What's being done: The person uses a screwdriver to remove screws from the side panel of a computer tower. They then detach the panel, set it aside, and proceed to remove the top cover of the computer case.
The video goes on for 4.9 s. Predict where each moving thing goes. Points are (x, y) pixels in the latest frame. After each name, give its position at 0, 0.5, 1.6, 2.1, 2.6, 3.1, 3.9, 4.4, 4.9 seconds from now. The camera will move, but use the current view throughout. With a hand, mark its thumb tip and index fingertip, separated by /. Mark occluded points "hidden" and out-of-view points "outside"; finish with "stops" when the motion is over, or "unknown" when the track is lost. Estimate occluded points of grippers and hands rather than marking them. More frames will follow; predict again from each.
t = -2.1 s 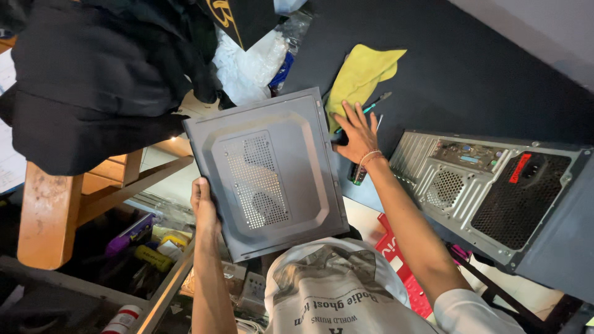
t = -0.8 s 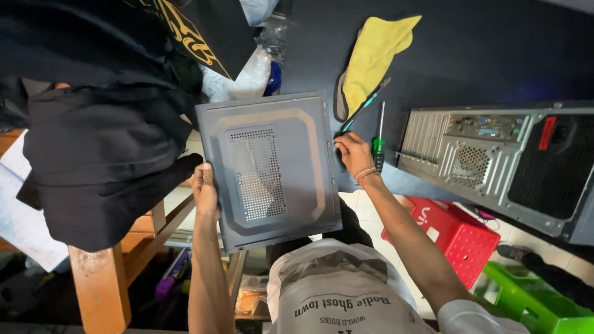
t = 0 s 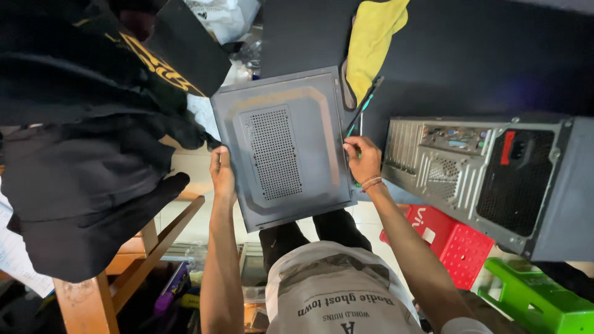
gray vented side panel: (285, 148) (297, 143) (310, 108) (313, 72) stops
green and black screwdriver: (361, 130) (361, 130) (361, 130) (361, 130) (361, 130) (361, 130) (361, 130) (405, 180) (422, 209)
left hand: (220, 147)/(228, 151) (239, 145)/(246, 145) (300, 188)/(281, 157) (308, 158)/(291, 126) (308, 178)/(308, 170) (306, 177)/(307, 168) (325, 187)/(325, 182) (342, 195)/(340, 188) (377, 187)/(366, 173)
right hand: (344, 144)/(346, 141) (355, 141)/(356, 137) (342, 166)/(342, 162) (333, 163)/(333, 158) (309, 172)/(309, 166) (323, 171)/(316, 166) (357, 185)/(363, 175) (355, 180)/(357, 164) (359, 200)/(360, 188)

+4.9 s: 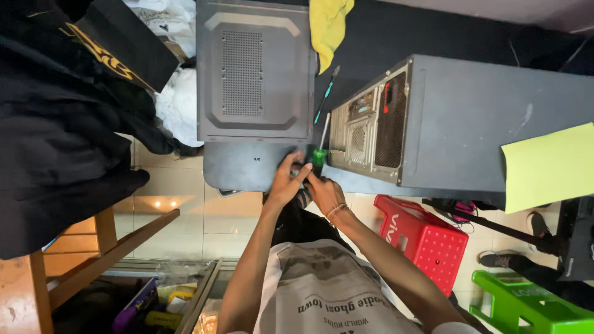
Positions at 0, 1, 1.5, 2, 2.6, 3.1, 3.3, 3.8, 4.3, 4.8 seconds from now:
green and black screwdriver: (319, 156) (311, 86) (306, 83) (310, 79) (308, 78) (309, 80) (308, 84) stops
left hand: (311, 164)/(304, 154) (305, 86)/(305, 63) (299, 76)/(296, 63) (303, 74)/(298, 64) (281, 84)/(281, 55) (278, 88)/(272, 45) (264, 75)/(266, 66) (270, 79)/(275, 93) (261, 54)/(283, 60) (253, 50)/(283, 68)
right hand: (305, 186)/(306, 175) (352, 85)/(349, 77) (359, 84)/(360, 76) (363, 80)/(365, 71) (364, 85)/(364, 78) (365, 80)/(361, 77) (365, 81)/(359, 79) (357, 91)/(353, 90) (351, 84)/(352, 78) (361, 85)/(354, 90)

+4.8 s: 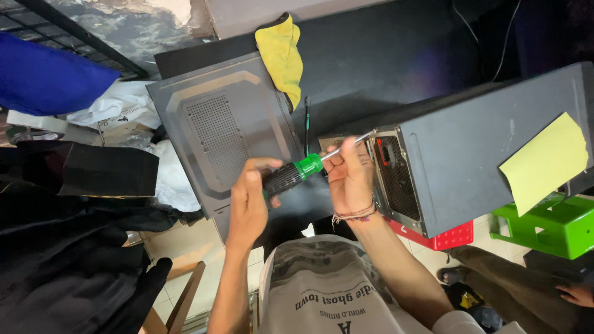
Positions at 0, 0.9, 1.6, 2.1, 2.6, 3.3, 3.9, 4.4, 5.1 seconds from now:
green and black screwdriver: (310, 165) (304, 164) (299, 168) (298, 170) (299, 172) (300, 173) (273, 188) (261, 241) (267, 256)
small screw: (375, 132) (376, 132) (374, 133) (375, 131) (374, 132) (373, 131) hidden hidden (271, 211)
left hand: (251, 170)/(281, 167) (264, 168)/(277, 189) (259, 174)/(275, 193) (259, 176)/(272, 198) (259, 177)/(268, 204) (260, 178)/(267, 208) (240, 195)/(246, 213) (275, 261)/(263, 261) (276, 274)/(268, 274)
right hand: (352, 141)/(346, 145) (374, 137)/(369, 125) (376, 137)/(368, 126) (374, 138)/(370, 125) (376, 138)/(370, 128) (374, 139)/(370, 128) (333, 151)/(328, 149) (275, 206)/(274, 204) (274, 212)/(275, 208)

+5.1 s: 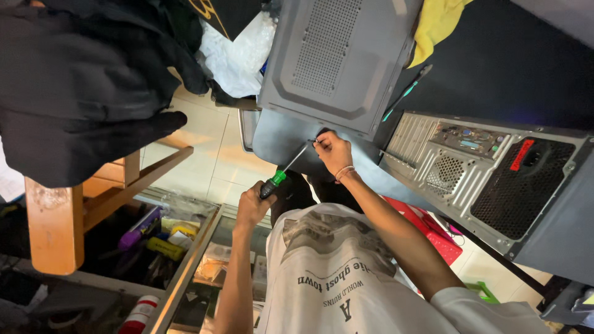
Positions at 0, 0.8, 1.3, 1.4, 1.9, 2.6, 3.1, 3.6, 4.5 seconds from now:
plain gray side panel: (537, 152) (537, 152) (537, 152) (537, 152) (537, 152) (537, 152) (537, 152) (537, 152) (568, 171)
green and black screwdriver: (278, 178) (327, 137) (355, 110) (357, 111) (364, 109) (358, 101) (338, 93) (343, 89) (363, 88)
left hand: (275, 198)/(268, 194) (316, 153)/(311, 133) (341, 114)/(341, 97) (343, 112)/(343, 95) (355, 106)/(354, 90) (352, 97)/(338, 90) (322, 103)/(318, 83) (399, 109)/(404, 88) (541, 144)/(552, 117)
right hand: (315, 145)/(318, 142) (373, 125)/(367, 122) (396, 115)/(392, 113) (396, 115)/(392, 114) (401, 118)/(395, 115) (391, 106)/(390, 104) (376, 102)/(376, 95) (428, 136)/(434, 110) outside

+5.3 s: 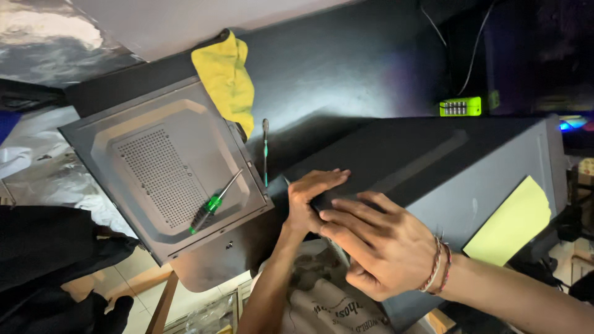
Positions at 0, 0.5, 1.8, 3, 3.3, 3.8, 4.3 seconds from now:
plain gray side panel: (408, 158) (413, 166) (343, 96) (230, 103) (174, 135) (154, 167) (167, 219)
left hand: (340, 211)/(346, 179) (346, 244)/(349, 193) (268, 135)/(261, 152) (119, 187)/(143, 150) (35, 240)/(72, 184) (48, 233)/(50, 216) (70, 253)/(78, 255)
right hand: (357, 258)/(325, 228) (372, 273)/(340, 243) (458, 77)/(439, 50) (324, 71)/(309, 57) (263, 88)/(254, 68) (218, 138)/(216, 139) (244, 188)/(237, 175)

